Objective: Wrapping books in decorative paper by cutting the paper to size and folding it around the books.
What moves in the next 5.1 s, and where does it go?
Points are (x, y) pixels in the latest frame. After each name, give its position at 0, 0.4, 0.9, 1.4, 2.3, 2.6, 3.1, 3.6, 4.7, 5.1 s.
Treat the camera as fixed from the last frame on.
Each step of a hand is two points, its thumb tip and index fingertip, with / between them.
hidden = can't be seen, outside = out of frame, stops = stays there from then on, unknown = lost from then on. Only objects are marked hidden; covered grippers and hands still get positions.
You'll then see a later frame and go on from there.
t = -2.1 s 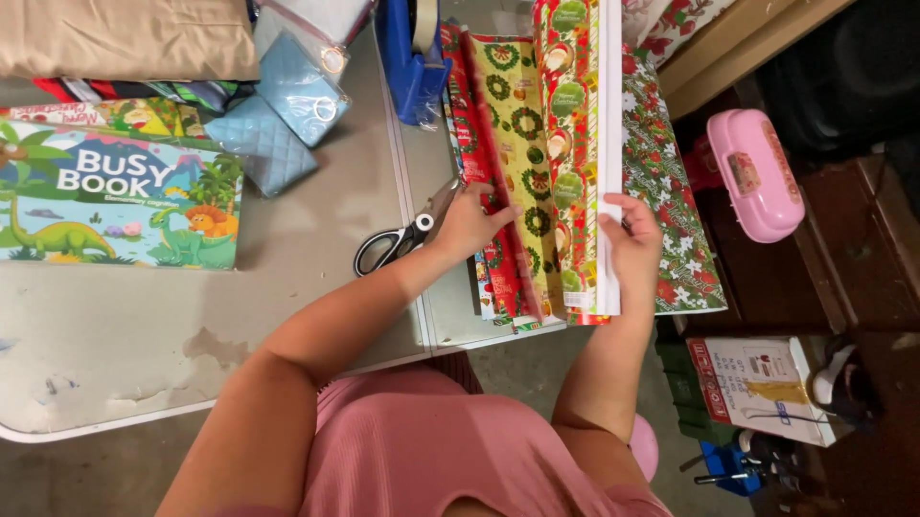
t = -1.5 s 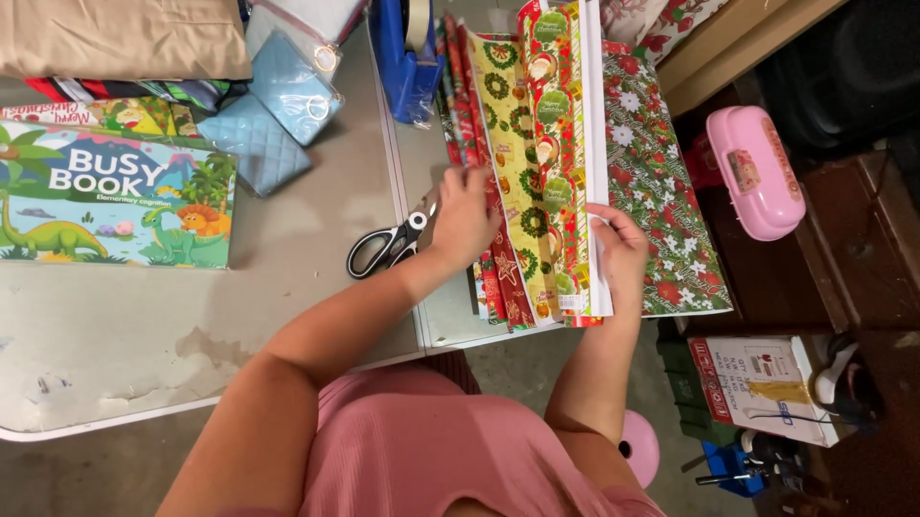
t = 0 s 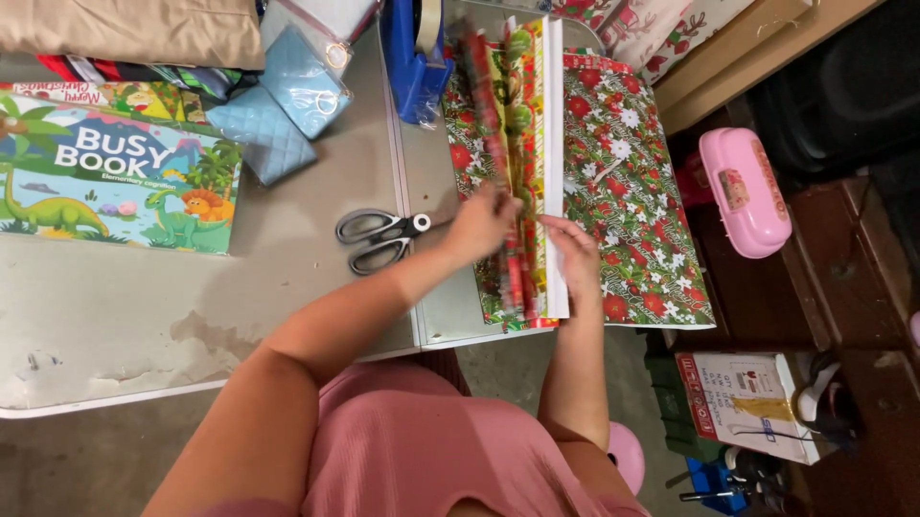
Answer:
red Santa wrapping paper sheet: hidden hidden (485, 222) (485, 222) (489, 168) (494, 179) (490, 174) (492, 169) (351, 132) (276, 106)
stack of Christmas wrapping paper sheets: (575, 184) (573, 182) (574, 181) (587, 183) (592, 178) (597, 175) (601, 175) (603, 175) (613, 201) (650, 223)
left hand: (521, 204)/(499, 179) (503, 211)/(480, 172) (501, 138)/(474, 130) (517, 203)/(495, 165) (504, 153)/(476, 154) (518, 163)/(467, 155) (491, 147)/(472, 148) (511, 152)/(492, 155) (330, 109)/(335, 8) (141, 121)/(123, 57)
right hand: (550, 229)/(545, 218) (529, 234)/(537, 230) (549, 225)/(552, 222) (533, 230)/(540, 220) (552, 222)/(557, 209) (553, 219)/(554, 211) (554, 220)/(556, 208) (554, 219)/(557, 207) (508, 198)/(508, 172) (406, 179)/(420, 148)

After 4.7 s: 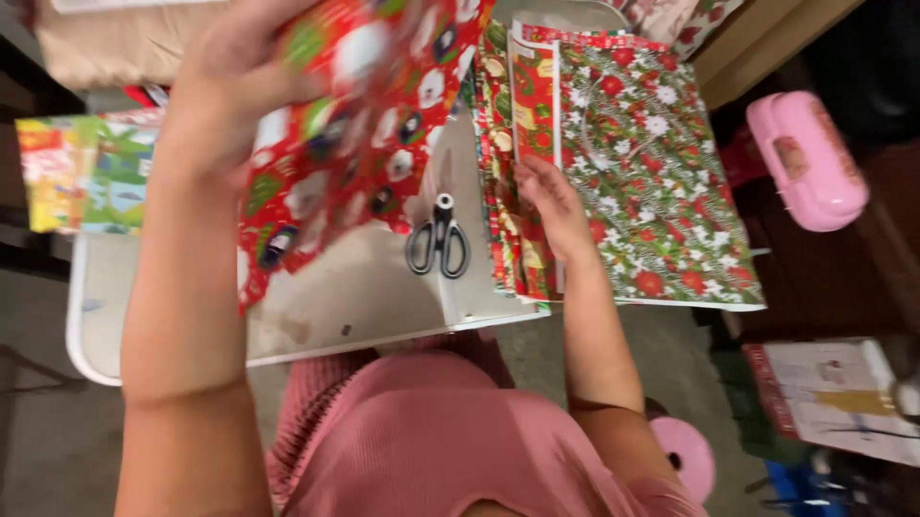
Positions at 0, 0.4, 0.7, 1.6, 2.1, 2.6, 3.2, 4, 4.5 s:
black and white scissors: (441, 218) (441, 218) (441, 218) hidden hidden (431, 256) (471, 325) (560, 433) (573, 428)
red Santa wrapping paper sheet: (356, 122) (305, 114) (269, 112) (510, 210) (515, 193) (537, 198) (510, 183) (519, 204) (521, 201)
stack of Christmas wrapping paper sheets: (618, 169) (657, 188) stops
left hand: (336, 102)/(335, 16) (198, 137)/(182, 85) (291, 197)/(335, 103) (441, 145)/(419, 75) (436, 182)/(425, 137) (471, 189)/(483, 146) (427, 162)/(424, 119) (447, 193)/(425, 149) (516, 300)/(532, 252)
right hand: (525, 182)/(524, 158) (427, 173)/(440, 144) (423, 190)/(428, 151) (595, 216)/(601, 212) (475, 385)/(469, 385) (426, 268)/(440, 241) (468, 346)/(493, 313) (548, 468)/(537, 399) (573, 472)/(550, 414)

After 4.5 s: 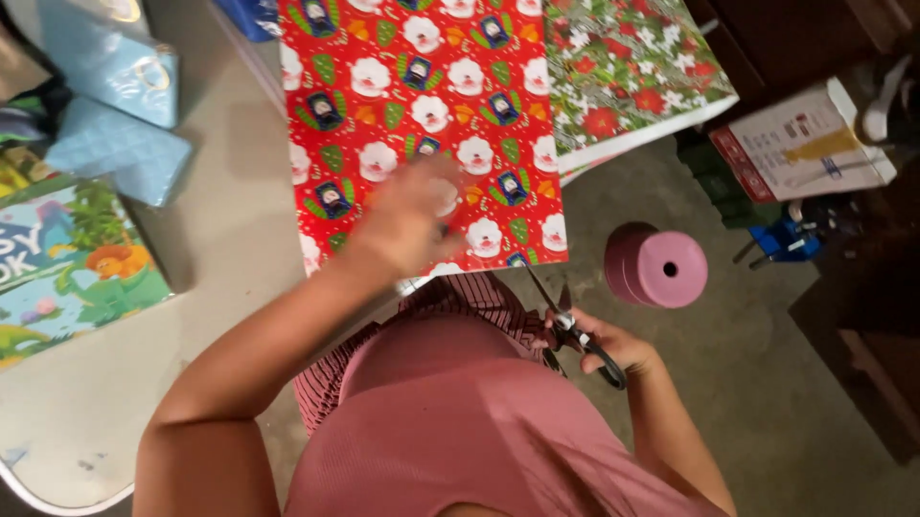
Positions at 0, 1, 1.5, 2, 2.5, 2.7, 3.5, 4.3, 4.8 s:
black and white scissors: (572, 329) (574, 326) (582, 327) (585, 333) (585, 332) (585, 332) (578, 305) (568, 283) (566, 285)
red Santa wrapping paper sheet: (421, 115) (421, 87) (421, 87) (425, 92) stops
left hand: (466, 235)/(460, 175) (507, 270)/(540, 218) (512, 251)/(539, 220) (529, 260)/(532, 217) (526, 257)/(532, 219) (526, 259)/(534, 219) (537, 256)/(532, 238) (534, 234)/(545, 226) (530, 234)/(556, 214)
right hand: (586, 367)/(546, 318) (580, 366)/(549, 330) (605, 362)/(556, 331) (609, 373)/(549, 330) (608, 368)/(545, 328) (606, 365)/(543, 329) (624, 327)/(549, 308) (604, 297)/(540, 288) (603, 295)/(539, 291)

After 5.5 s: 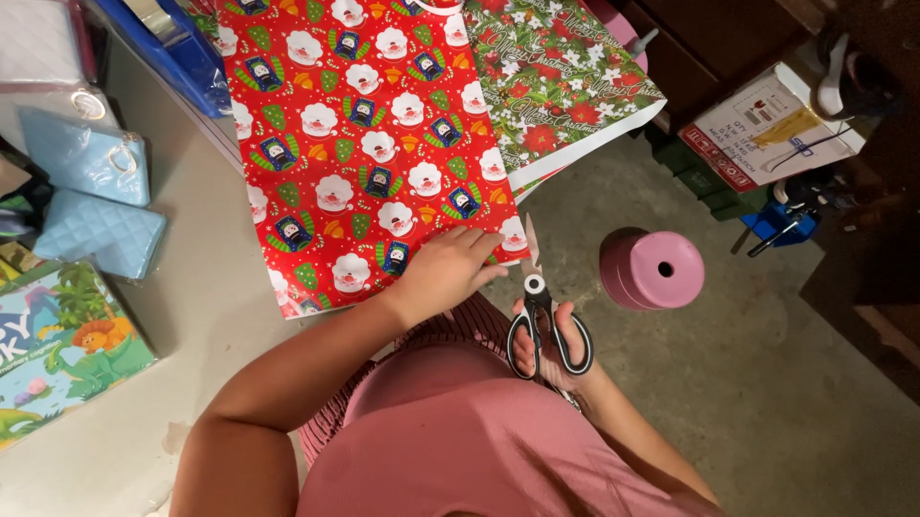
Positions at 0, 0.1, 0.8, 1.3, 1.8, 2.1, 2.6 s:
black and white scissors: (539, 296) (538, 295) (520, 277) (511, 280) (517, 279) (515, 272) (502, 254)
red Santa wrapping paper sheet: (369, 139) (369, 140) (361, 144) (356, 144) (366, 150) (362, 146) (343, 134)
left hand: (504, 270)/(501, 238) (499, 266)/(498, 236) (458, 254)/(476, 232) (456, 254)/(473, 229) (463, 261)/(480, 235) (460, 259)/(478, 233) (453, 253)/(467, 223)
right hand: (571, 300)/(513, 306) (572, 299)/(512, 304) (555, 271)/(484, 284) (536, 275)/(481, 285) (543, 255)/(497, 292) (542, 243)/(493, 281) (521, 219)/(480, 250)

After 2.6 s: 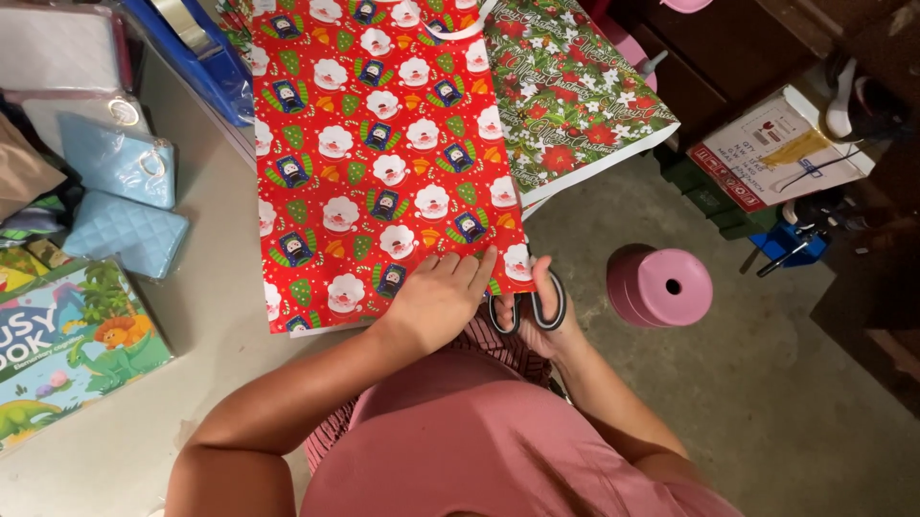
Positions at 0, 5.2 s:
black and white scissors: (526, 287) (436, 244)
right hand: (547, 255)/(505, 282) (467, 224)/(429, 226)

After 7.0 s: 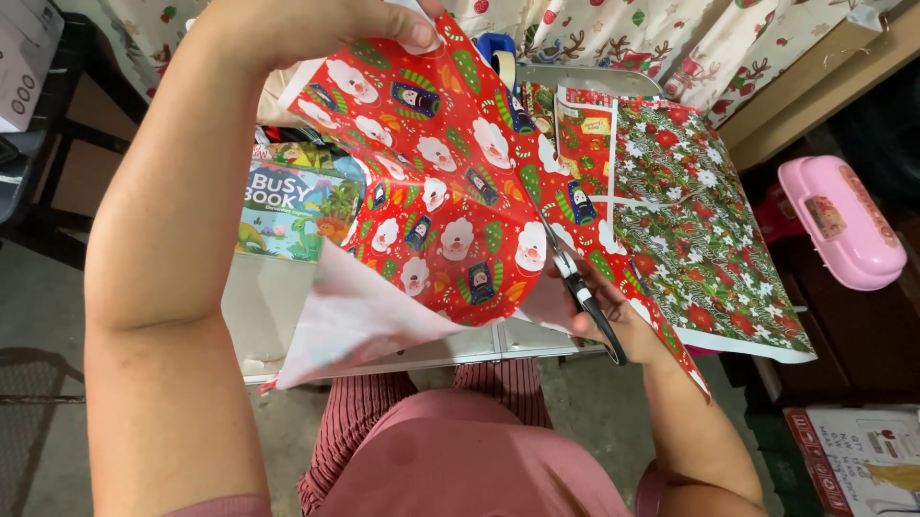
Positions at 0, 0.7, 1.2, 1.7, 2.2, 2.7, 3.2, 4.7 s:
black and white scissors: (578, 287) (569, 270) (561, 264) (558, 264) (558, 262) (564, 263) (559, 257) (557, 235)
red Santa wrapping paper sheet: (453, 208) (444, 200) (426, 188) (424, 168) (437, 175) (443, 202) (438, 224) (411, 241)
left hand: (428, 41)/(452, 21) (436, 50)/(443, 29) (448, 72)/(451, 51) (448, 75)/(455, 56) (455, 95)/(472, 73) (464, 126)/(492, 106) (471, 152)/(493, 129) (478, 171)/(512, 159)
right hand: (578, 324)/(572, 258) (573, 311)/(573, 252) (562, 312)/(557, 259) (557, 309)/(542, 266) (560, 309)/(543, 266) (569, 312)/(548, 260) (560, 309)/(548, 250) (560, 284)/(543, 229)

